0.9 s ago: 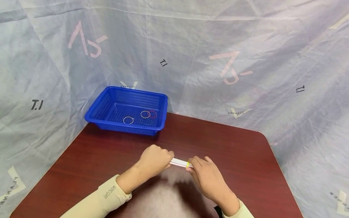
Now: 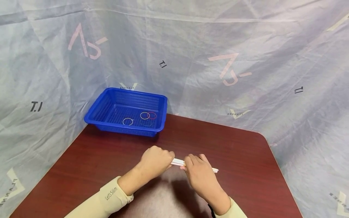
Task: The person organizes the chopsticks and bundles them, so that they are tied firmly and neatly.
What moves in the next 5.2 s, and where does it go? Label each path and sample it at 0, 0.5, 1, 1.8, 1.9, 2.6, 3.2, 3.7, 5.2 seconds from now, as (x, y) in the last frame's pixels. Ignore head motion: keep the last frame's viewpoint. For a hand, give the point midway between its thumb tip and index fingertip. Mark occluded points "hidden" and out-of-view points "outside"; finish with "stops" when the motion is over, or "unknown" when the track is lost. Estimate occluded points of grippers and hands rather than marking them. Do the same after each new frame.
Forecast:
bundle of white chopsticks with yellow rubber band: (185, 163) (186, 164) (186, 166) (185, 167) (186, 169) (182, 165) (179, 164) (178, 165) (184, 164)
left hand: (169, 161) (170, 162) (171, 165) (168, 166) (169, 166) (171, 162) (174, 163) (173, 167) (170, 147)
right hand: (184, 167) (183, 168) (182, 170) (209, 156) (216, 154) (216, 150) (215, 151) (210, 152) (208, 153)

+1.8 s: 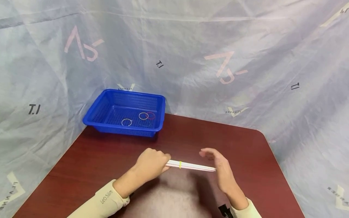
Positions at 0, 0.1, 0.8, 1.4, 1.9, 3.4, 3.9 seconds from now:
bundle of white chopsticks with yellow rubber band: (184, 165) (185, 167) (181, 163) (178, 162) (177, 163) (183, 163) (183, 168)
left hand: (167, 164) (168, 165) (170, 161) (173, 162) (172, 166) (168, 146) (168, 169)
right hand: (207, 154) (214, 151) (214, 148) (212, 149) (208, 150) (206, 151) (198, 175)

